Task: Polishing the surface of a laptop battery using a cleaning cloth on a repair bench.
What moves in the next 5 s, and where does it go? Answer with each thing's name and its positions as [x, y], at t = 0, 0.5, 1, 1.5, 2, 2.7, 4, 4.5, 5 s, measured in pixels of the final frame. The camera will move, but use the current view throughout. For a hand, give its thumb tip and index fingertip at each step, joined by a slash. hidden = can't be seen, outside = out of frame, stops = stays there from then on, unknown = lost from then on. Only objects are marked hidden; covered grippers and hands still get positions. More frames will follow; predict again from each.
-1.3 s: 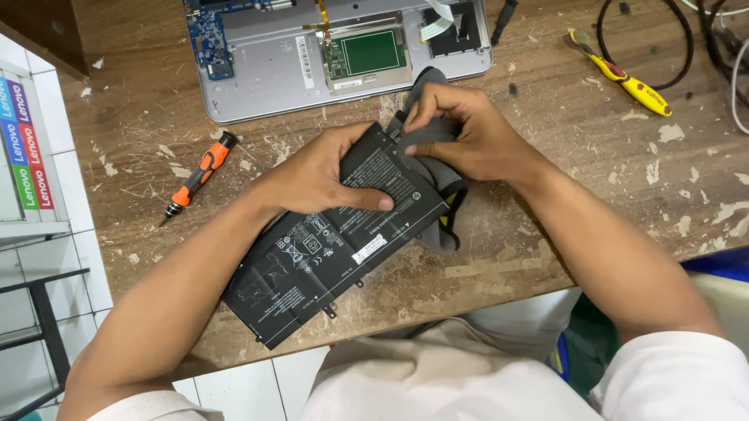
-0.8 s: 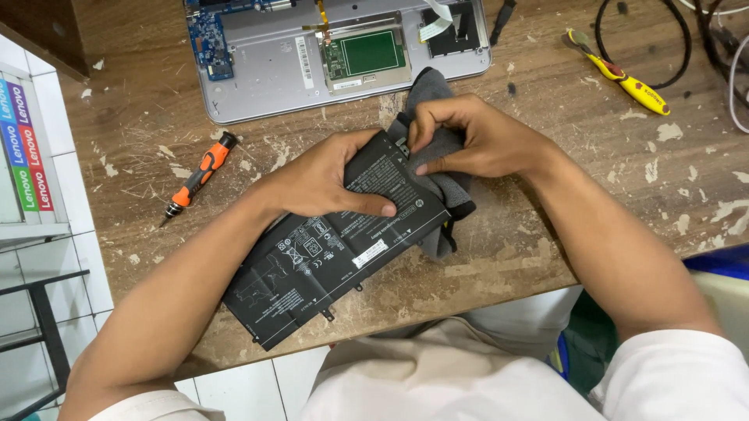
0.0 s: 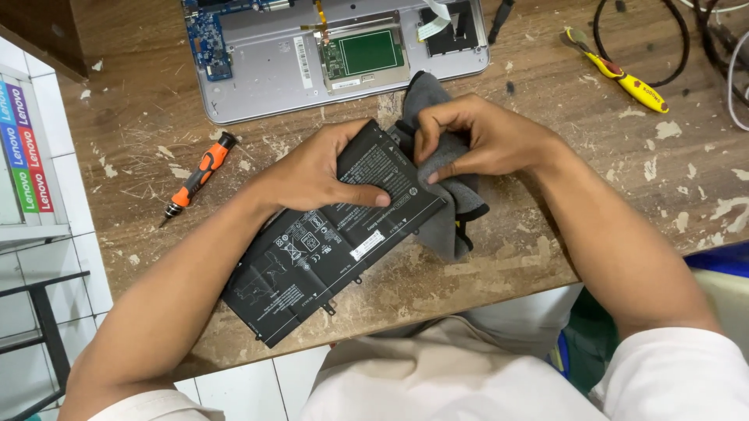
gray cleaning cloth: [444, 165] [434, 156] [442, 164] [427, 133] [429, 134] [432, 132] [435, 140] [436, 143] [436, 155]
left hand: [397, 205]/[395, 169] [390, 211]/[399, 166] [395, 207]/[396, 168] [389, 215]/[406, 166] [391, 221]/[408, 174] [394, 216]/[409, 169] [393, 217]/[401, 175] [394, 218]/[402, 177] [394, 228]/[405, 184]
right hand: [426, 182]/[423, 163] [404, 149]/[416, 132] [423, 180]/[421, 161] [405, 128]/[423, 113] [407, 151]/[425, 135] [408, 150]/[425, 137] [414, 173]/[418, 151] [417, 179]/[419, 156] [407, 172]/[415, 147]

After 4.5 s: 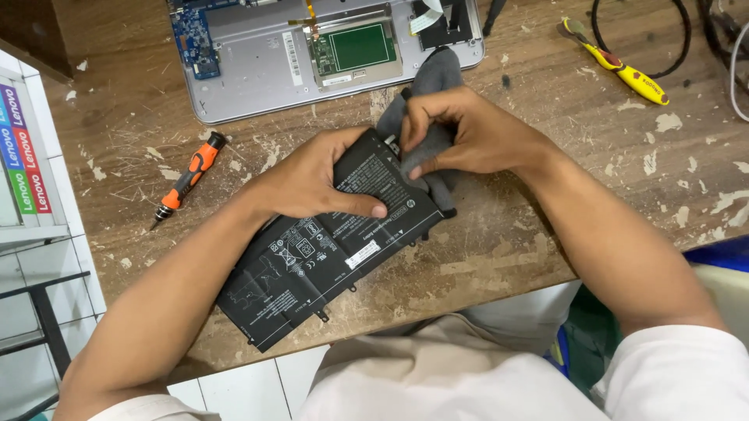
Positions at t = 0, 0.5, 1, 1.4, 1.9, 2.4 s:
gray cleaning cloth: [428, 140] [429, 153] [438, 164] [445, 160] [418, 128] [424, 128]
left hand: [386, 219]/[394, 175] [386, 228]/[397, 183] [385, 208]/[385, 166] [377, 203]/[387, 154] [381, 215]/[400, 159] [387, 220]/[406, 172]
right hand: [410, 177]/[411, 154] [399, 170]/[407, 145] [426, 203]/[425, 176] [431, 178]/[438, 158] [394, 125]/[420, 105] [394, 124]/[420, 115]

